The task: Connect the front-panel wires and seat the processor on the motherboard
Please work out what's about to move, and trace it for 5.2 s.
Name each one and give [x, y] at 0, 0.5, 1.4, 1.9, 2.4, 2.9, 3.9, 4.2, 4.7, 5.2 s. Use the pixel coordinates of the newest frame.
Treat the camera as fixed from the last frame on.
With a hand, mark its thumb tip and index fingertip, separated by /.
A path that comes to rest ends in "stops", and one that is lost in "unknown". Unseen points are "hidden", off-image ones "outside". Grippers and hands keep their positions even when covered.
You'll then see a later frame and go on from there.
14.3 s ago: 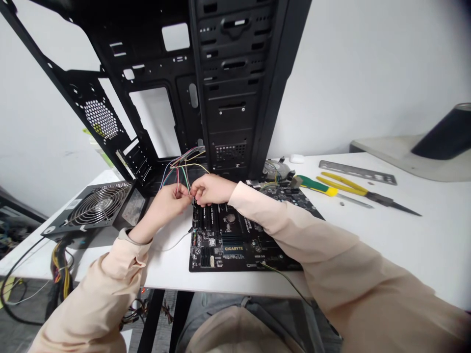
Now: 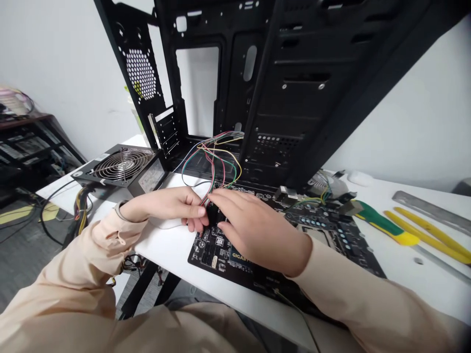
bundle of multicolored front-panel wires: [210, 165] [200, 166] [208, 169] [209, 168] [209, 168] [210, 168] [207, 168] stops
left hand: [207, 222]/[203, 229] [183, 223]/[185, 246] [205, 214]/[205, 213] [206, 215]/[206, 216] [206, 214]/[207, 205] [211, 208]/[203, 213] [207, 209]/[196, 215] [208, 211]/[199, 218] [207, 207]/[194, 214] [204, 214]/[202, 216]
right hand: [220, 219]/[205, 200] [214, 230]/[216, 231] [212, 228]/[215, 229] [211, 230]/[213, 226] [206, 233]/[207, 217] [206, 238]/[209, 216] [211, 227]/[209, 218] [214, 227]/[210, 219] [212, 227]/[209, 217] [208, 229]/[209, 219]

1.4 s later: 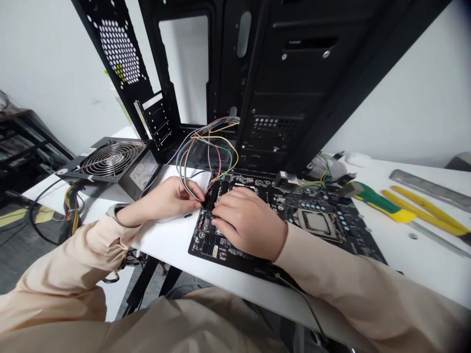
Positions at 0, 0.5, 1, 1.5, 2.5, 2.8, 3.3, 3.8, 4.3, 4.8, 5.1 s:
left hand: [203, 206]/[203, 205] [203, 207]/[204, 208] [204, 205]/[205, 197] [209, 199]/[201, 205] [204, 200]/[194, 207] [205, 202]/[196, 210] [204, 198]/[191, 206] [202, 206]/[199, 208] [198, 209]/[200, 205] [197, 212]/[190, 217] [199, 214]/[189, 218]
right hand: [211, 219]/[214, 219] [210, 221]/[212, 217] [205, 224]/[205, 208] [205, 229]/[207, 207] [209, 219]/[207, 209] [213, 217]/[208, 210] [211, 218]/[207, 208] [207, 221]/[207, 210] [206, 224]/[205, 211] stops

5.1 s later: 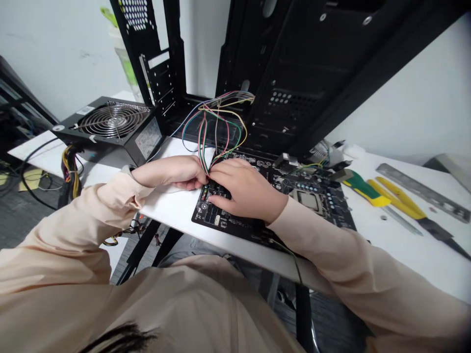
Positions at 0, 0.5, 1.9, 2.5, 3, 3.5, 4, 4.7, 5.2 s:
left hand: [204, 185]/[195, 187] [207, 184]/[197, 186] [192, 186]/[192, 189] unknown
right hand: [209, 197]/[209, 185] [210, 194]/[211, 186] [210, 190]/[208, 182] stops

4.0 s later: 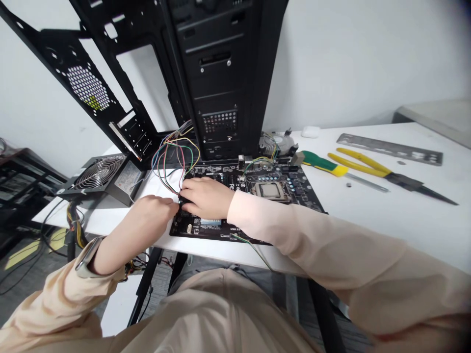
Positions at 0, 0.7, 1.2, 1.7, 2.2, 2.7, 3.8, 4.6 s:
left hand: [160, 211]/[167, 219] [143, 212]/[139, 208] [172, 211]/[175, 211] [173, 210]/[175, 210] [174, 211]/[176, 210] [167, 213]/[169, 212] [142, 211]/[149, 233] [144, 212]/[154, 232]
right hand: [180, 207]/[182, 199] [180, 206]/[181, 200] [182, 205]/[181, 198] [182, 206]/[182, 199] [183, 206]/[181, 198] [181, 204]/[182, 200] [184, 189]/[179, 178] [184, 196]/[176, 171]

